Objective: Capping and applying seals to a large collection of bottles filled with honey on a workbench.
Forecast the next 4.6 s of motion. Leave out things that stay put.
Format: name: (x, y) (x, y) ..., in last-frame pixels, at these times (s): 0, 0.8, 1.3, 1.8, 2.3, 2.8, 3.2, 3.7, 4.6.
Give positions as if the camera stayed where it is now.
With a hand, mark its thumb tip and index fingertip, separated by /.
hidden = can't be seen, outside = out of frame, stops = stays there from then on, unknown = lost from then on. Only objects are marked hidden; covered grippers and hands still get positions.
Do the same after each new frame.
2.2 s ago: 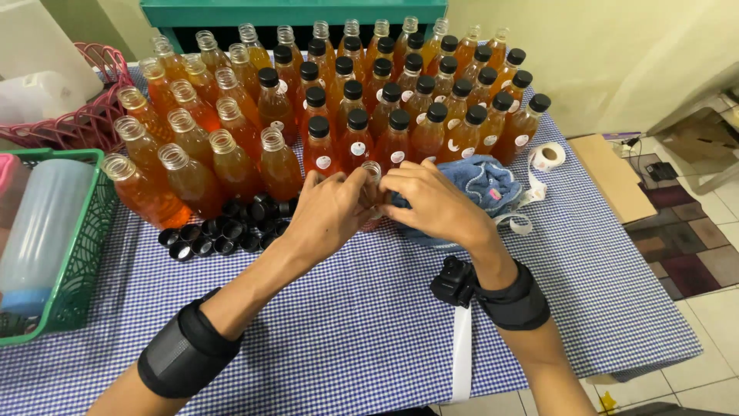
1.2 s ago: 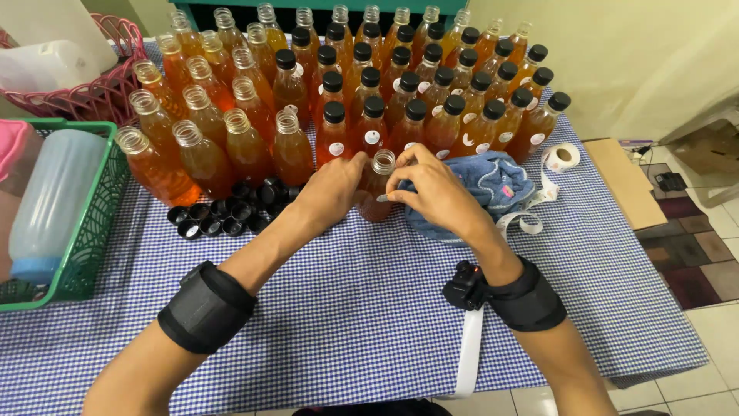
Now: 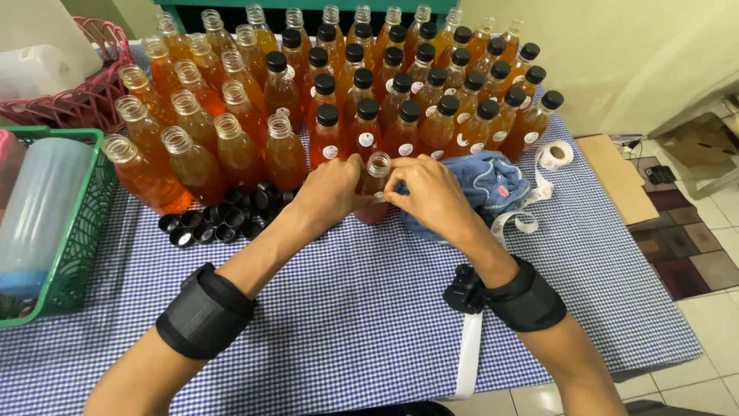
black bottle cap: hidden hidden hidden hidden (334, 187) (382, 152) (379, 154) stops
left hand: (374, 199)/(354, 178) (360, 204)/(346, 178) (282, 245)/(270, 223) (275, 254)/(263, 228) (299, 214)/(286, 192) (379, 203)/(357, 182) (368, 195)/(365, 169) stops
right hand: (386, 197)/(393, 195) (387, 198)/(401, 189) (316, 243)/(309, 221) (314, 225)/(304, 221) (338, 209)/(333, 180) (385, 160)/(394, 141) (381, 172)/(367, 140) stops

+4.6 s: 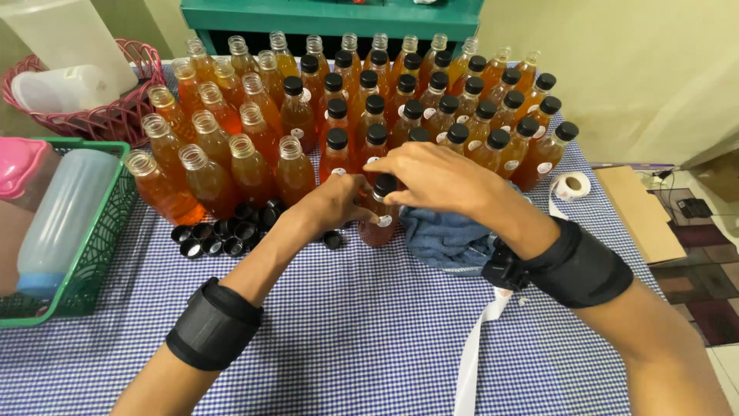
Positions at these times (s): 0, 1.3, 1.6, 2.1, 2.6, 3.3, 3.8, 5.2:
blue cloth: (453, 235) (453, 235) (453, 235) (453, 235) (453, 235) (453, 235) (484, 221) (475, 224)
left hand: (373, 222)/(370, 193) (374, 222)/(366, 190) (372, 219)/(368, 191) (372, 220)/(372, 192) (373, 220)/(372, 194) (371, 224)/(373, 198) (398, 200)/(391, 177) (384, 207)/(393, 186)
right hand: (388, 202)/(378, 162) (391, 195)/(396, 174) (387, 196)/(401, 179) (395, 194)/(382, 177) (396, 193)/(375, 179) (413, 198)/(401, 163) (419, 225)/(414, 217) (413, 207)/(407, 194)

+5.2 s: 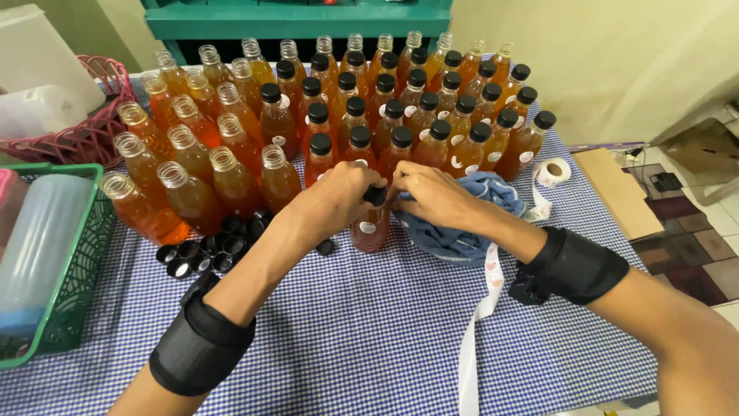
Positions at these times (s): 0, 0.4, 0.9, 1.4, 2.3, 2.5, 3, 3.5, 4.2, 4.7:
glass honey bottle: (369, 224) (369, 225) (369, 225) (371, 224) (370, 226) (371, 227) (358, 214) (275, 105) (258, 117) (268, 139)
black bottle cap: (374, 194) (375, 194) (375, 193) (377, 193) (374, 197) (374, 199) (362, 182) (259, 41) (243, 76) (263, 119)
blue cloth: (462, 220) (457, 225) (455, 223) (458, 222) (434, 238) stops
round white sticker: (367, 228) (368, 227) (370, 227) (376, 227) (375, 232) (376, 232) (360, 220) (268, 109) (254, 122) hidden
left hand: (370, 210)/(377, 189) (373, 207)/(378, 185) (373, 207)/(376, 184) (374, 207)/(372, 183) (369, 211)/(363, 187) (364, 213)/(351, 193) (345, 197)/(344, 175) (243, 67)/(222, 33) (219, 92)/(234, 62) (247, 139)/(244, 119)
right hand: (400, 208)/(393, 195) (394, 216)/(396, 206) (401, 228)/(401, 220) (401, 213)/(405, 201) (387, 220)/(382, 185) (385, 217)/(376, 183) (369, 198)/(367, 173) (282, 68)/(269, 15) (265, 81)/(255, 59) (281, 128)/(278, 106)

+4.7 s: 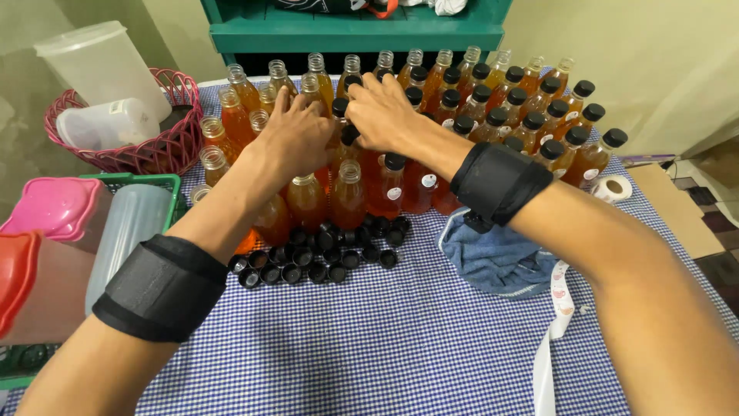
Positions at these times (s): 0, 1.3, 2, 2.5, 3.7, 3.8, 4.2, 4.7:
glass honey bottle: (344, 154) hidden hidden (351, 173) stops
glass honey bottle: (349, 199) (358, 186) (434, 239) (446, 225) (443, 219) stops
blue cloth: (499, 254) (499, 254) (499, 254) (499, 254) (529, 246) (533, 245) (552, 239) (559, 230)
left hand: (334, 154)/(329, 135) (354, 174)/(346, 156) (442, 228)/(427, 213) (454, 219)/(440, 198) (505, 255)/(502, 248) (514, 250)/(510, 243) (540, 231)/(535, 220) (538, 274)/(542, 253)
right hand: (363, 143)/(361, 123) (372, 172)/(376, 144) (458, 221)/(456, 193) (472, 212)/(471, 187) (574, 250)/(566, 232) (579, 248)/(578, 233) (597, 240)/(596, 224) (620, 276)/(601, 246)

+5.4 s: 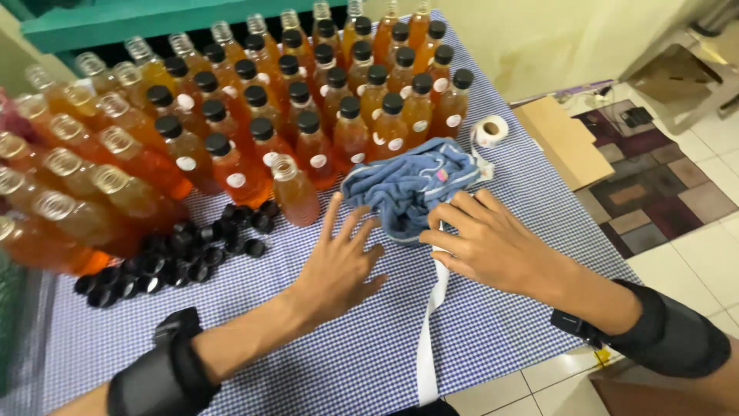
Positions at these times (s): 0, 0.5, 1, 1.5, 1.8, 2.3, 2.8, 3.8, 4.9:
black bottle cap: hidden hidden (169, 242) (163, 238) (201, 200) (287, 158) (289, 158) (286, 166) (282, 166)
left hand: (385, 284)/(376, 254) (203, 307)/(183, 283) (140, 331)/(119, 309) (156, 309)/(142, 286) (129, 218)/(122, 205) (274, 182)/(259, 154) (291, 198)/(274, 180) (297, 207)/(290, 185) (297, 206)/(294, 185)
right hand: (439, 259)/(426, 237) (264, 286)/(247, 266) (199, 281)/(191, 271) (196, 275)/(182, 261) (208, 223)/(195, 190) (291, 175)/(298, 143) (290, 176)/(283, 141) (288, 181)/(284, 150) (284, 178)/(276, 151)

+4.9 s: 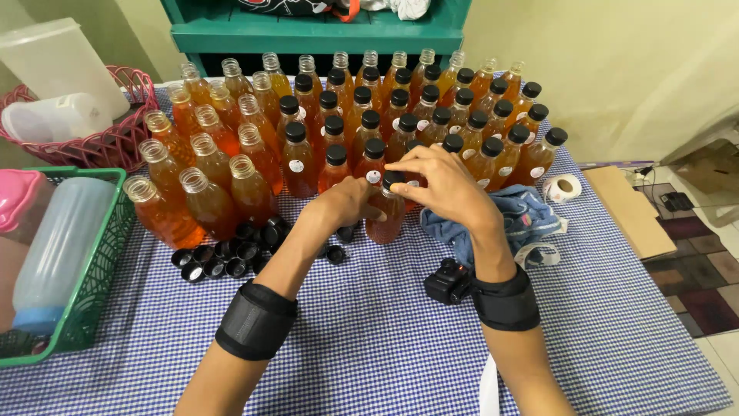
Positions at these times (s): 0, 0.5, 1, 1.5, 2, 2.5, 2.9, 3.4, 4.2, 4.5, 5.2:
right hand: (393, 191)/(388, 167) (387, 196)/(406, 174) (394, 194)/(397, 163) (392, 193)/(400, 168) (393, 196)/(392, 166) (391, 197)/(399, 168) (396, 200)/(389, 168) stops

